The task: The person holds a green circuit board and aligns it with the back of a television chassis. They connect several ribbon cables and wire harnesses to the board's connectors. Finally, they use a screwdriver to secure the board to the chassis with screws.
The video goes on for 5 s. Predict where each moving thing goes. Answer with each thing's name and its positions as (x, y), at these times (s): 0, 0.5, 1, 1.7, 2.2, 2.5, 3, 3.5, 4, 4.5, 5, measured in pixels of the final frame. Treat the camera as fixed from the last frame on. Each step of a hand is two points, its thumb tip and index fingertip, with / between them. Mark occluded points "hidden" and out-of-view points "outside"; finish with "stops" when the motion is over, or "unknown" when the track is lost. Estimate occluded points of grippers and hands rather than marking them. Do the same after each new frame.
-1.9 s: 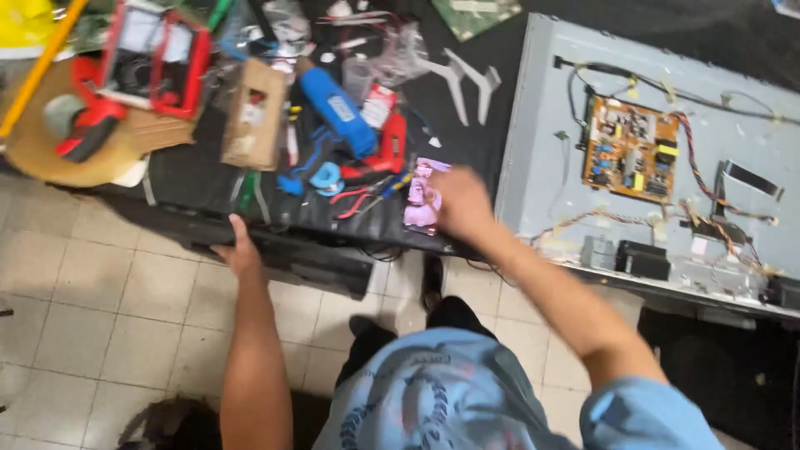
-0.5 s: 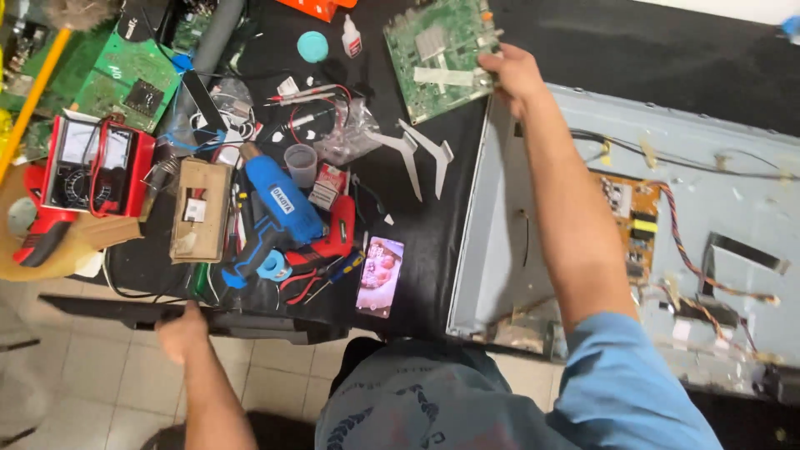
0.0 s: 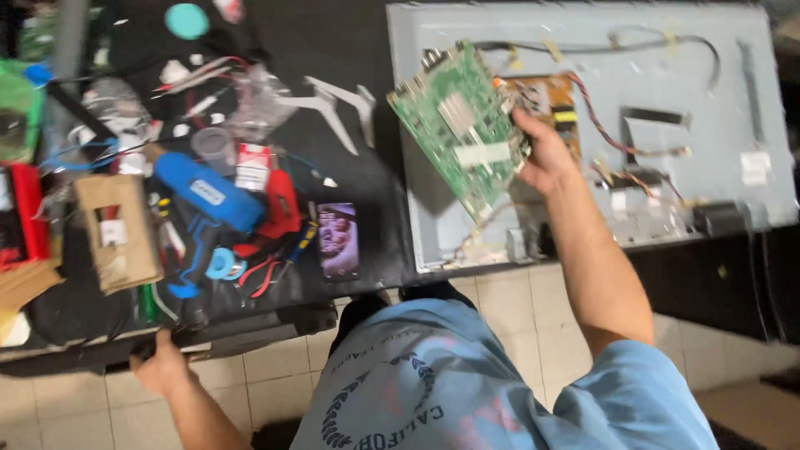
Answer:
green circuit board: (460, 129) (552, 234) (724, 175) outside outside (764, 134) (768, 125) (789, 100) outside outside outside
long black cable: (612, 48) (612, 48) (612, 48) (612, 48) (705, 71) (745, 55) (743, 57) (753, 50) (773, 30) (757, 39) (758, 41)
thick twisted power wire harness: (610, 138) (610, 138) (610, 138) (623, 132) (621, 115) stops
black plastic TV back cover: (169, 344) (251, 332) (251, 332) hidden hidden hidden hidden hidden hidden hidden hidden
left hand: (162, 327)/(138, 349) (211, 298)/(193, 305) (677, 219)/(658, 192) (690, 151)/(684, 153) (683, 93)/(669, 87) (737, 69)/(735, 71) (744, 65)/(734, 71) (738, 67)/(739, 64) (761, 72)/(745, 55) (736, 68)/(720, 64) (726, 76)/(720, 79)
right hand: (514, 115)/(495, 113) (581, 221)/(574, 218) (705, 217)/(702, 211) outside outside (793, 157)/(767, 164) (798, 146)/(759, 153) (772, 146)/(753, 168) (771, 148)/(780, 142) (753, 165)/(770, 170) (748, 165)/(762, 170)

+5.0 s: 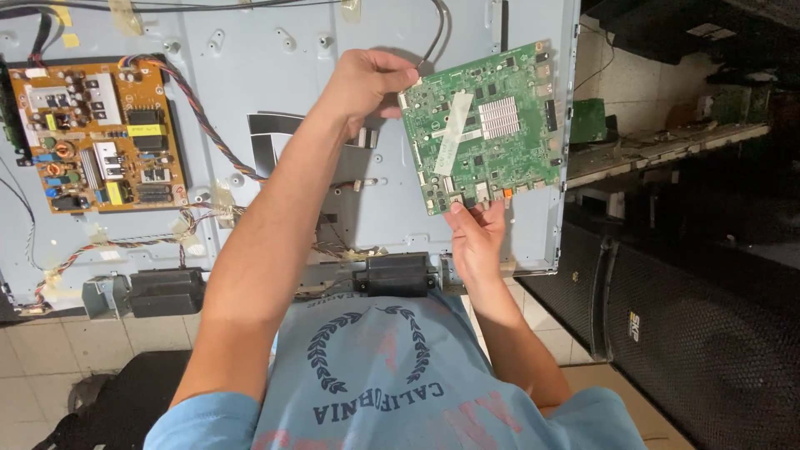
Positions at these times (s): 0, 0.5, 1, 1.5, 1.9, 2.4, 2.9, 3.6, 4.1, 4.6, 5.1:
green circuit board: (481, 129) (481, 126) (481, 125) (480, 127) (479, 129) (478, 125) (478, 126) (475, 127) (455, 138) (435, 138) (440, 141)
long black cable: (440, 20) (440, 21) (439, 22) (440, 24) (439, 27) (438, 18) (440, 20) (438, 21) outside outside outside
left hand: (418, 73)/(414, 75) (417, 69)/(412, 79) (415, 67)/(417, 75) (416, 70)/(415, 78) (386, 100)/(392, 106) (396, 93)/(405, 78) (404, 94)/(406, 86) (400, 94)/(402, 94) (404, 73)/(410, 80) (406, 83)/(410, 87) (412, 83)/(410, 91)
right hand: (456, 209)/(487, 214) (455, 209)/(484, 214) (454, 206)/(483, 213) (453, 207)/(480, 210) (452, 210)/(491, 189) (454, 207)/(482, 188) (455, 207)/(485, 192) (455, 210)/(477, 208) (422, 255)/(422, 244) (401, 46)/(407, 44) (400, 57)/(409, 59)

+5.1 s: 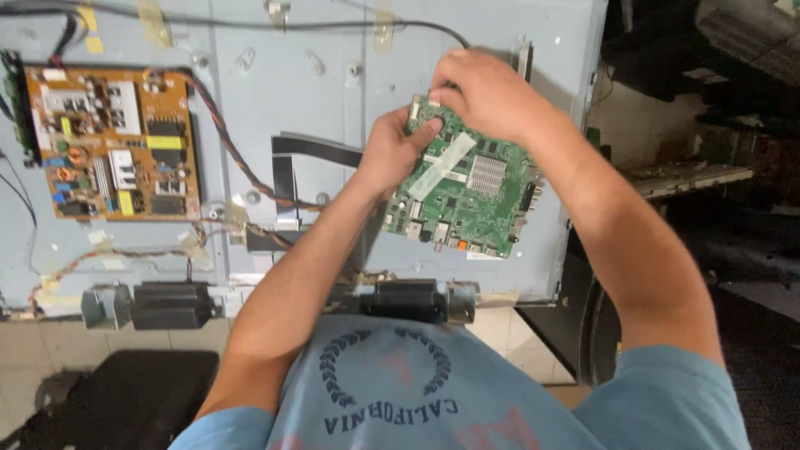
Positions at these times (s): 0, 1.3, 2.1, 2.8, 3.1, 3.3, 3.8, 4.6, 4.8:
long black cable: (444, 30) (411, 174) stops
thick twisted power wire harness: (242, 165) (257, 176) (256, 182) stops
black flat ribbon cable: (316, 149) (316, 149) (316, 149) (316, 149) (316, 149) (316, 149) (302, 154) (331, 163) (327, 165)
left hand: (440, 121)/(437, 129) (379, 202)/(384, 196) (374, 210)/(378, 213) (374, 220)/(378, 222) (377, 214)/(380, 215) (379, 214)/(383, 212) (380, 179)/(383, 168) (362, 151)/(370, 156) (365, 151)/(371, 157)
right hand: (431, 97)/(438, 97) (514, 180)/(513, 196) (503, 187)/(503, 197) (503, 184)/(505, 191) (502, 189)/(503, 194) (506, 181)/(504, 183) (523, 185)/(527, 167) (519, 183)/(520, 174) (518, 182)/(520, 173)

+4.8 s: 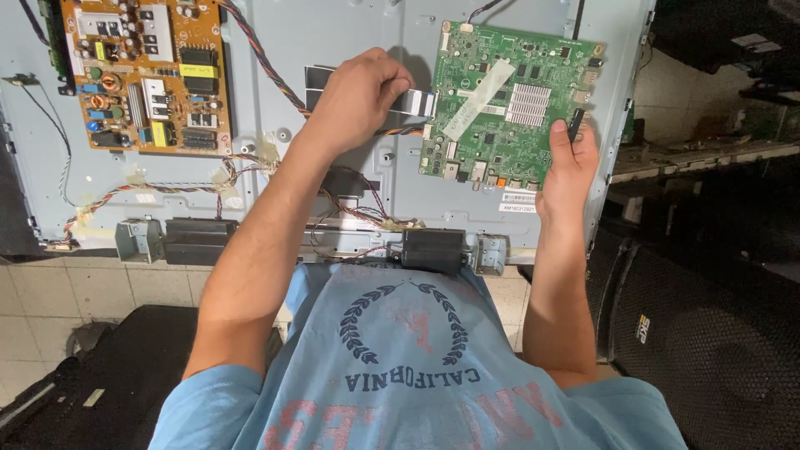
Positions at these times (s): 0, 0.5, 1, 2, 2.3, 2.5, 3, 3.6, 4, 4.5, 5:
black flat ribbon cable: (362, 90) (338, 81) (330, 79) (329, 78) (328, 78) (327, 78) (329, 78) (363, 98) (366, 91) stops
left hand: (401, 81)/(406, 89) (427, 107)/(418, 92) (428, 121)/(430, 88) (417, 129)/(424, 97) (419, 128)/(426, 93) (421, 126)/(421, 93) (415, 124)/(418, 93) (396, 104)/(386, 112) (398, 92)/(382, 106) (401, 91)/(383, 107) (405, 95)/(390, 110)
right hand: (560, 124)/(562, 115) (556, 125)/(558, 117) (557, 124)/(559, 113) (558, 122)/(559, 113) (556, 122)/(555, 121) (557, 121)/(559, 110) (556, 120)/(557, 111) (550, 121)/(552, 127) (544, 122)/(546, 118) stops

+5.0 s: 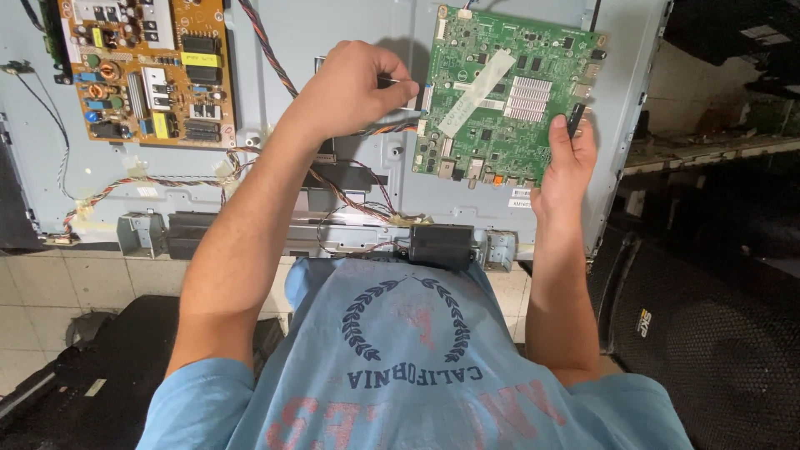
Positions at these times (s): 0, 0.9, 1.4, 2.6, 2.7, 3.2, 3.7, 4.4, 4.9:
black flat ribbon cable: (380, 82) (370, 84) (370, 86) (368, 123) stops
thin taped wire harness with white plug: (325, 183) (325, 183) (325, 183) (325, 183) (325, 183) (319, 177) (320, 180) (310, 164) (315, 170)
left hand: (416, 89)/(400, 104) (420, 89)/(416, 94) (421, 92)/(415, 102) (344, 118)/(356, 111) (310, 115)/(319, 105) (388, 205)/(384, 203) (408, 204)/(411, 204) (417, 165)/(421, 154) (408, 212)/(400, 212)
right hand: (560, 119)/(559, 116) (556, 121)/(561, 106) (554, 122)/(555, 120) (571, 101)/(575, 87) (567, 94)/(567, 86) (562, 99)/(565, 87) (560, 102)/(562, 91) (565, 107)/(562, 98) (568, 108)/(565, 98)

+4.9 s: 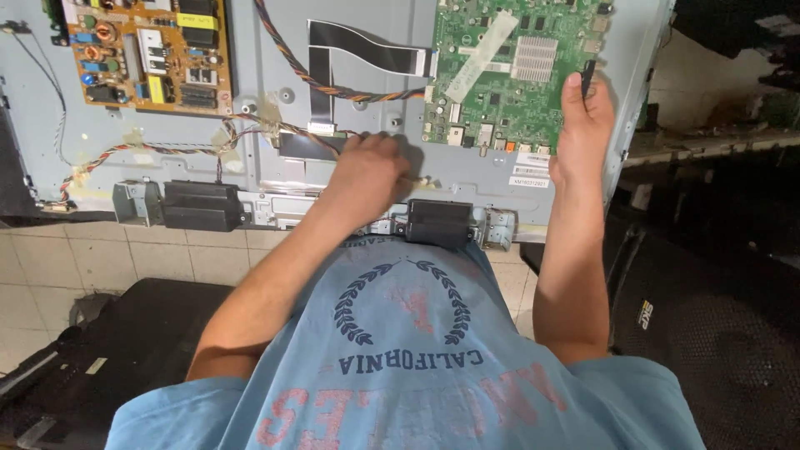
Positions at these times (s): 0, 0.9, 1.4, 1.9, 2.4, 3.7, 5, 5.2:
green circuit board: (515, 71) (511, 77) (503, 81) (505, 73) (505, 73) (496, 78) stops
thin taped wire harness with white plug: (312, 138) (261, 105) (274, 97) (284, 94) (273, 101) (283, 96) stops
left hand: (407, 186)/(399, 186) (416, 16)/(388, 44) (407, 11)/(397, 40) (404, 16)/(412, 27) (410, 9)/(390, 35) (404, 3)/(389, 37) stops
right hand: (573, 76)/(571, 68) (567, 82)/(578, 60) (557, 87)/(556, 90) (555, 86)/(558, 76) (555, 89)/(556, 74) (547, 88)/(553, 80) (550, 87)/(555, 78) (550, 88)/(554, 85)

